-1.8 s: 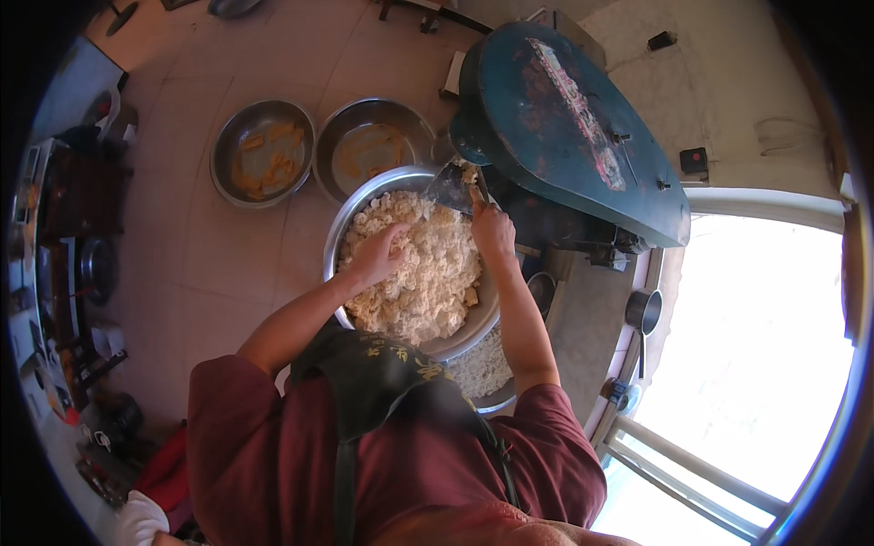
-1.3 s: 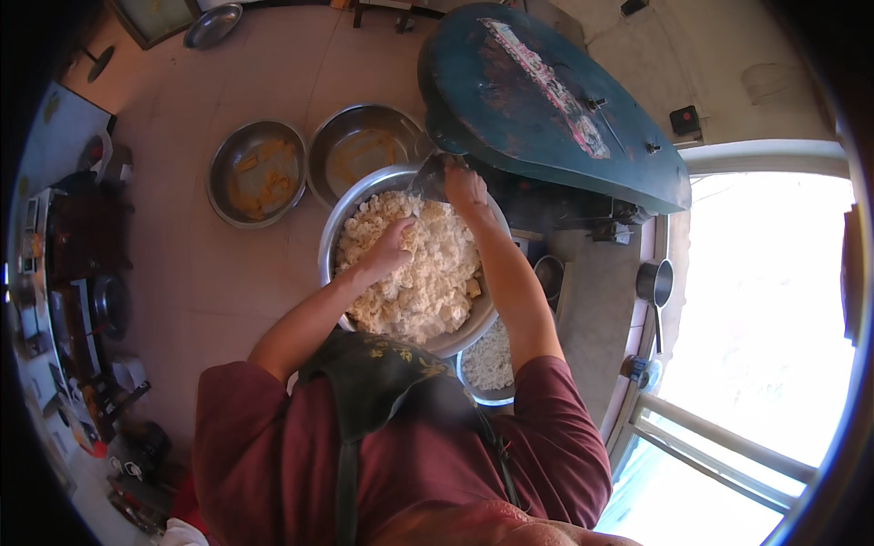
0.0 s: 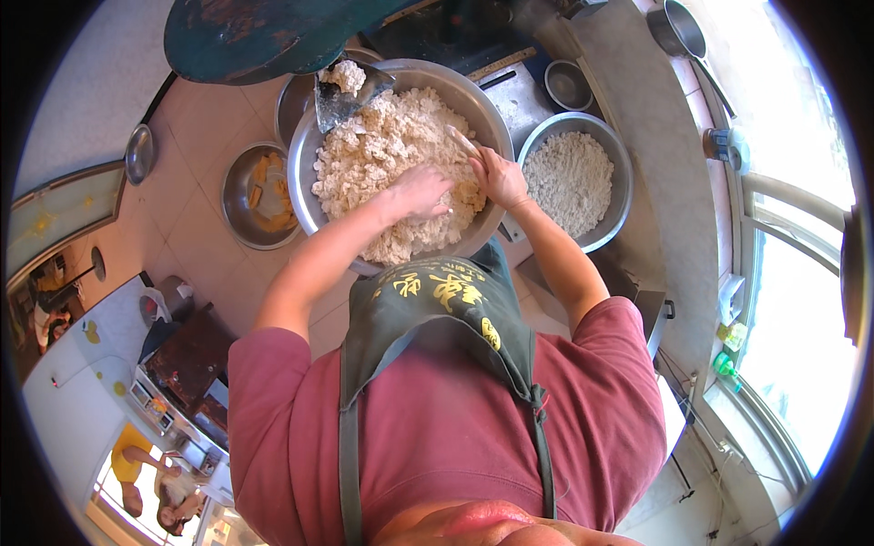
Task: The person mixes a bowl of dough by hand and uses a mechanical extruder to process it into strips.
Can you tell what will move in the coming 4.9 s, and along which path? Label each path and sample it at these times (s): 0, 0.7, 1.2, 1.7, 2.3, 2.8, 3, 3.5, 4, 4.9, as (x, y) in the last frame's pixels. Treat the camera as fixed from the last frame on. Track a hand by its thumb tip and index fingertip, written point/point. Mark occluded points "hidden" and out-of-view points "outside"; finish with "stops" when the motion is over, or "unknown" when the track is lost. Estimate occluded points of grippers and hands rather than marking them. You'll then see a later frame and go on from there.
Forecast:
short wooden stick: (463, 141) (461, 142) (462, 142) (464, 148) (393, 105) (355, 87) (356, 72) (357, 73) (363, 72) (361, 61)
crumbly pale dough: (396, 171) (401, 169) (397, 168) (399, 174) (387, 183) (383, 187) (388, 184) (390, 184) (381, 189) (362, 194)
left hand: (448, 211)/(445, 185) (400, 231)/(415, 209) (423, 243)/(432, 230) (383, 170)/(380, 140) (350, 184)/(343, 166) (350, 191)/(329, 158) (351, 197)/(336, 164) (348, 191)/(338, 173) (351, 197)/(337, 171) (356, 200)/(348, 178)
right hand: (473, 161)/(480, 154) (470, 163)/(479, 154) (470, 164)/(479, 155) (470, 164)/(478, 156) (406, 119)/(419, 121) (359, 86)/(365, 80) (355, 84)/(360, 69) (367, 81)/(364, 68) (364, 80)/(373, 71) (379, 69)/(361, 61)

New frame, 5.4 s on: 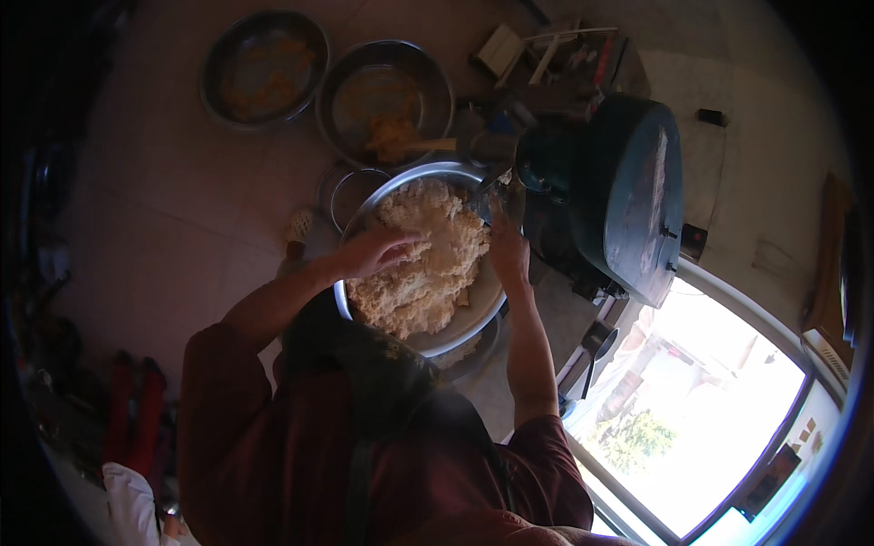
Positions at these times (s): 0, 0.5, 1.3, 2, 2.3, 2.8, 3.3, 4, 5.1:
short wooden stick: (496, 205) (510, 183) (498, 297) (465, 313) (466, 312) (458, 313) (475, 300) (503, 183) (494, 173)
crumbly pale dough: (417, 259) (422, 261) (435, 276) (423, 261) (429, 268) (425, 261) (427, 267) (422, 262) (443, 284)
left hand: (404, 253)/(425, 234) (404, 255)/(420, 231) (444, 271)/(471, 266) (437, 218)/(442, 198) (448, 223)/(466, 207) (409, 241)/(446, 211) (416, 266)/(437, 213) (400, 258)/(418, 229) (435, 277)/(446, 253)
right hand: (505, 220)/(505, 192) (509, 200)/(508, 176) (494, 313)/(491, 312) (462, 329)/(456, 328) (464, 327)/(460, 322) (457, 325)/(454, 320) (473, 316)/(470, 316) (501, 198)/(501, 201) (488, 189)/(490, 171)

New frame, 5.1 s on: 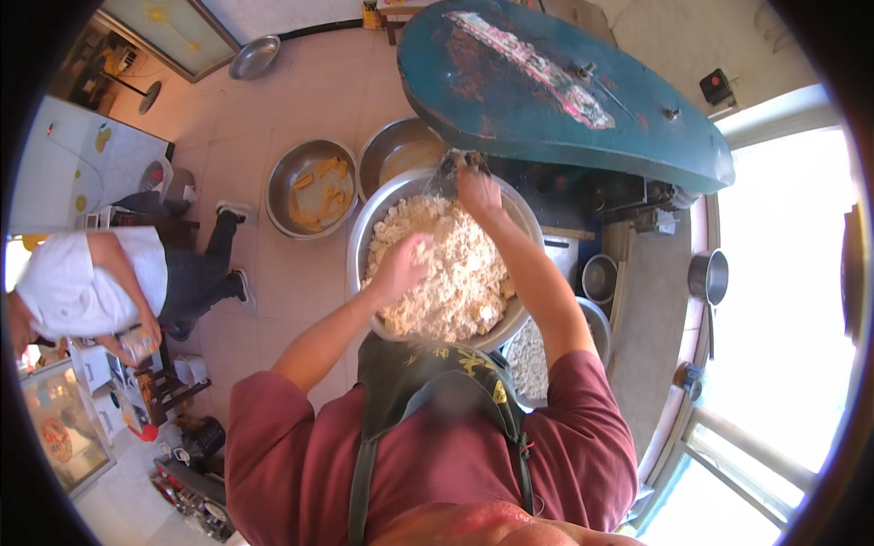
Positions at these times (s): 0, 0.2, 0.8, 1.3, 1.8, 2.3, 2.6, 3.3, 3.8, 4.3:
short wooden stick: (462, 162) (474, 163) (483, 168) (479, 191) (477, 201) (468, 159) (470, 165) (466, 162) (465, 159) (480, 185)
left hand: (429, 265)/(429, 241) (463, 214)/(456, 179) (389, 281)/(395, 243) (398, 320)/(393, 280) (399, 294)/(390, 260) (411, 267)/(417, 239) (416, 263)/(423, 232) (448, 255)/(439, 228) (443, 236)/(434, 202) (458, 182)/(456, 166)
right hand: (464, 178)/(460, 164) (475, 175)/(479, 176) (488, 183)/(500, 191) (490, 207)/(499, 211) (483, 211)/(493, 217) (467, 168)/(480, 180) (469, 176)/(476, 179) (471, 172)/(463, 151) (468, 178)/(460, 158) (487, 186)/(495, 196)

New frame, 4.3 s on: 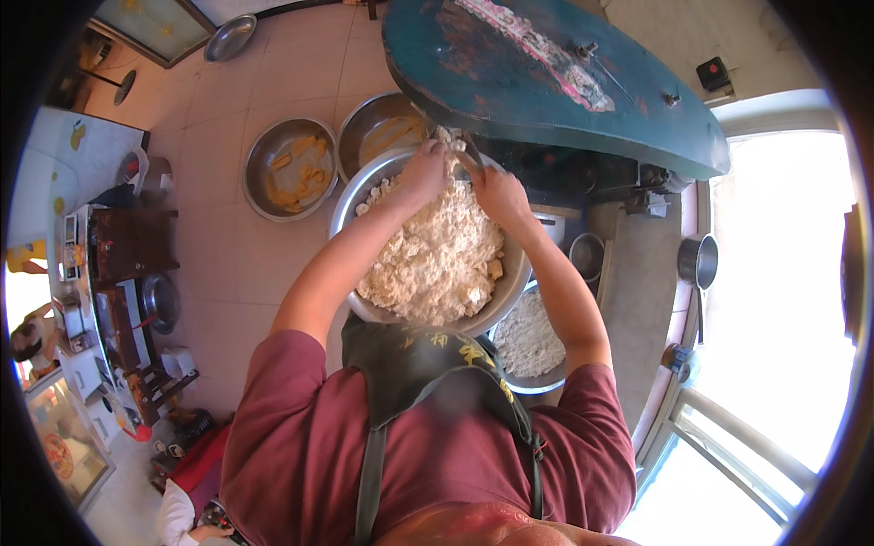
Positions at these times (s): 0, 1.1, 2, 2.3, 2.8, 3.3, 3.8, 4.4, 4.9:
short wooden stick: (468, 164) (448, 152) (457, 143) (454, 139) (453, 136) (459, 144) (456, 150) (476, 176) (474, 151)
crumbly pale dough: (430, 251) (425, 244) (424, 244) (425, 244) (419, 245) (423, 246) (419, 244) (412, 236) (407, 234)
left hand: (445, 161)/(443, 144) (391, 254)/(394, 232) (391, 260)/(384, 243) (390, 268)/(393, 255) (386, 263)/(395, 250) (380, 247)/(376, 221) (375, 238)/(378, 217) (378, 242)/(381, 229) (379, 247)/(383, 230)
right hand: (476, 165)/(484, 175) (454, 157)/(470, 168) (456, 151)/(470, 159) (454, 151)/(466, 157) (456, 153)/(459, 138) (464, 157)/(466, 151) (462, 162)/(472, 156) (481, 180)/(492, 186) (476, 162)/(486, 164)

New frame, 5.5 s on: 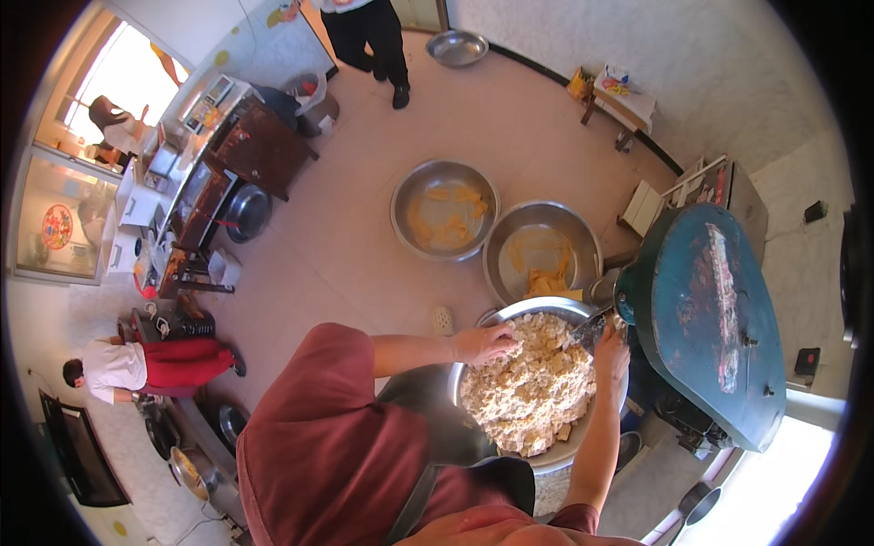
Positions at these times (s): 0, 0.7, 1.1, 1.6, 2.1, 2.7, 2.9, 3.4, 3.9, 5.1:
short wooden stick: (609, 326) (610, 344) (610, 355) (601, 398) (584, 413) (580, 420) (572, 409) (575, 406) (603, 374) (608, 312)
crumbly pale dough: (527, 384) (532, 391) (531, 390) (535, 379) (531, 381) (536, 379) (528, 365) (521, 360) (530, 389) (531, 385)
left hand: (499, 359)/(514, 348) (537, 368)/(550, 351) (585, 353)/(598, 339) (534, 367)/(539, 347) (508, 368)/(522, 351) (495, 373)/(516, 344) (484, 346)/(494, 326) (477, 343)/(484, 339) (491, 369)/(494, 360) (511, 364)/(523, 345)
right hand: (605, 334)/(616, 329) (606, 321)/(605, 323) (612, 366)/(611, 372) (600, 409)/(597, 408) (575, 429)/(574, 425) (568, 429)/(575, 424) (564, 418)/(566, 417) (564, 418)/(566, 419) (596, 391)/(597, 392) (607, 331)/(615, 311)

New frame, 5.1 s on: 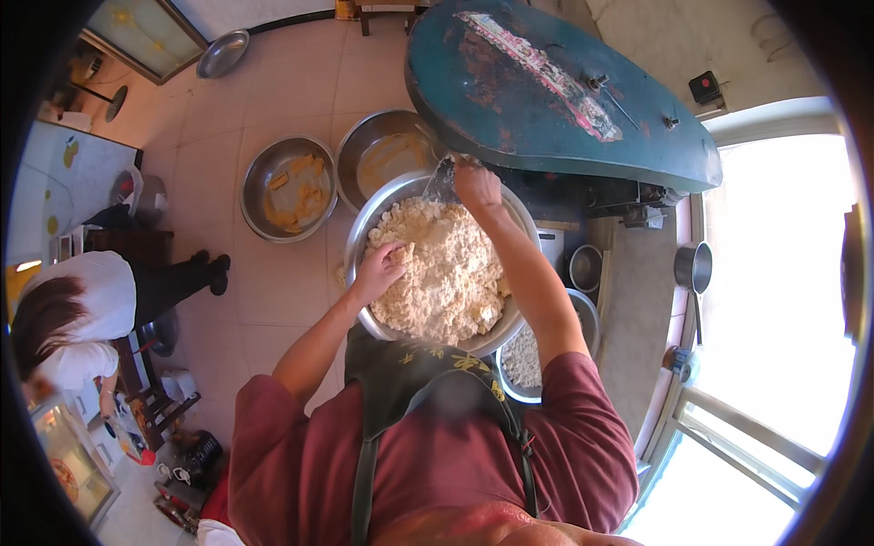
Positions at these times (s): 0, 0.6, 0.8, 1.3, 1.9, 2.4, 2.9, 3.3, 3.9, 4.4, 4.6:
short wooden stick: (457, 161) (461, 168) (476, 180) (514, 273) (508, 267) (507, 268) (506, 268) (504, 269) (506, 247) (470, 175) (460, 166)
left hand: (403, 266)/(402, 242) (436, 229)/(430, 211) (451, 193)/(447, 169) (406, 283)/(404, 255) (450, 308)/(469, 297) (433, 293)/(434, 289) (412, 301)/(417, 287) (449, 325)/(465, 285) (441, 323)/(449, 316) (432, 298)/(444, 286) (433, 289)/(443, 274)
right hand: (469, 177)/(465, 156) (470, 181)/(459, 156) (484, 194)/(476, 173) (519, 290)/(519, 288) (507, 286)/(513, 280) (504, 287)/(513, 281) (503, 287)/(511, 281) (502, 287)/(511, 281) (508, 264)/(514, 261) (470, 186)/(473, 185) (458, 179)/(464, 169)

